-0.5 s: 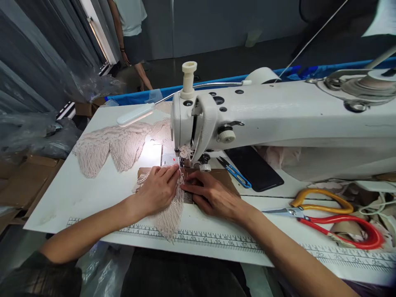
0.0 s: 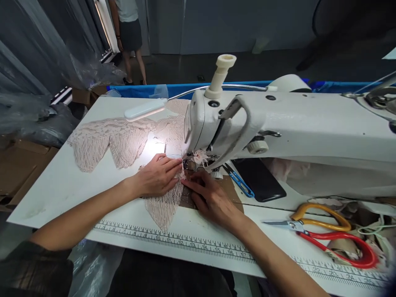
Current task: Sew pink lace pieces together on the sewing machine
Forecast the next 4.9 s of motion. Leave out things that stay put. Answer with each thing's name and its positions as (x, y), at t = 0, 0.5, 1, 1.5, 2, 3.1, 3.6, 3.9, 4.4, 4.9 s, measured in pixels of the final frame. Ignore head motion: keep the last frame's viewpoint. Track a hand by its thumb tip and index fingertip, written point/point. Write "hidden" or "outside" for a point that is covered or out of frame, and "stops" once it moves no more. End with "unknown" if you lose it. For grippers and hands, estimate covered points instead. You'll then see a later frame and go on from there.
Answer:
left hand: (180, 179)/(183, 168) (179, 179)/(182, 168) (180, 180)/(183, 167) (180, 180)/(183, 168) (179, 180)/(183, 168) (182, 180)/(183, 169) (180, 179)/(183, 168) (181, 179)/(183, 169) (180, 180)/(184, 167) (181, 182)/(181, 178)

